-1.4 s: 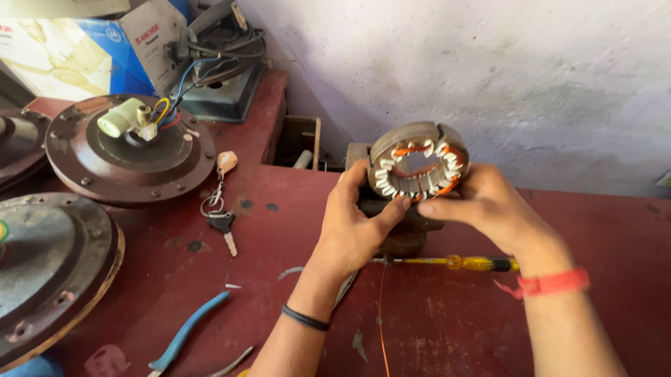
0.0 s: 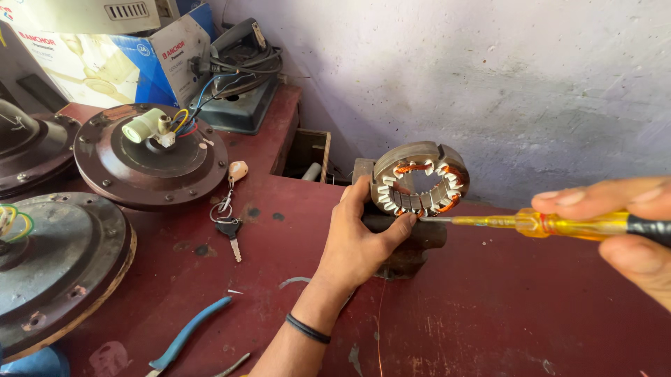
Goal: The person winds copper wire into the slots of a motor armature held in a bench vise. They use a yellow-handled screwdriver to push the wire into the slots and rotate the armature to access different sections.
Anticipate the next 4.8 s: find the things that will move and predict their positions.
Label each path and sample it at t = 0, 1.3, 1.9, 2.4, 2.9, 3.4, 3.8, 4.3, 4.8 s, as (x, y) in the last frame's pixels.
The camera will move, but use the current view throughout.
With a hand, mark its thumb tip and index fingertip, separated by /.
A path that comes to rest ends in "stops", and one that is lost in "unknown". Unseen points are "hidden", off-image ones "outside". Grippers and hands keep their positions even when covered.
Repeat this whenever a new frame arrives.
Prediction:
yellow-handled screwdriver: (550, 223) (544, 224) (542, 223) (541, 226) (539, 225) (517, 261) (414, 278) (429, 296) (434, 290)
right hand: (617, 244)/(637, 205) (567, 242)/(569, 215) (567, 238)/(570, 205) (562, 244)/(563, 214) (559, 239)/(560, 209) (530, 269)/(560, 279) (360, 338)/(392, 341) (388, 347)/(415, 346) (425, 354)/(435, 345)

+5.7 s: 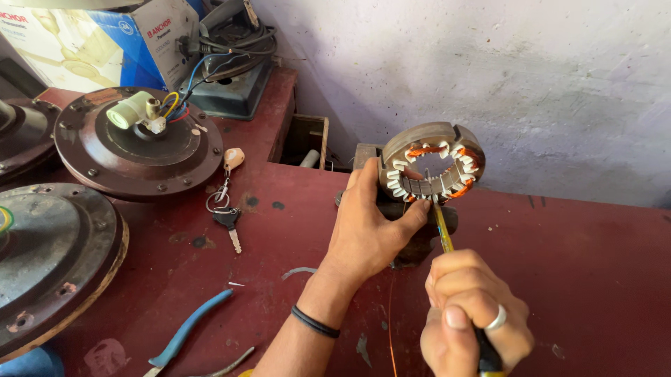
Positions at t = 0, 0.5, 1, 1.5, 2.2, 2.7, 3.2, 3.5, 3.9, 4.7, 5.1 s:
yellow-handled screwdriver: (457, 274) (451, 272) (441, 296) (419, 339) (446, 327) (444, 322) (433, 312) (431, 308) (424, 308) (421, 292) (431, 290)
right hand: (452, 307)/(451, 316) (437, 306)/(443, 325) (396, 349)/(418, 363) outside (417, 365)/(424, 375) (409, 367)/outside (388, 357)/outside (384, 358)/outside (375, 358)/outside (381, 334)/(412, 352) (398, 326)/(436, 352)

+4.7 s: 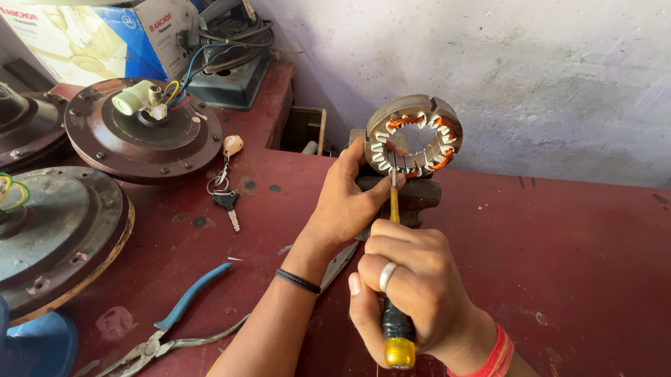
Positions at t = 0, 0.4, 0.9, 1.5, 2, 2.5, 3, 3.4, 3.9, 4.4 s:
yellow-handled screwdriver: (395, 243) (404, 241) (425, 231) (454, 223) (421, 233) (421, 230) (431, 224) (426, 225) (431, 222) (426, 230)
left hand: (403, 180)/(395, 151) (403, 180)/(395, 151) (391, 173)/(394, 149) (401, 170)/(392, 153) (401, 176)/(390, 152) stops
right hand: (360, 281)/(386, 293) (374, 273)/(406, 292) (400, 253)/(434, 277) (440, 241)/(467, 266) (391, 257)/(424, 282) (392, 246)/(425, 276) (402, 235)/(421, 269) (397, 249)/(420, 271) (405, 243)/(432, 265) (402, 259)/(424, 281)

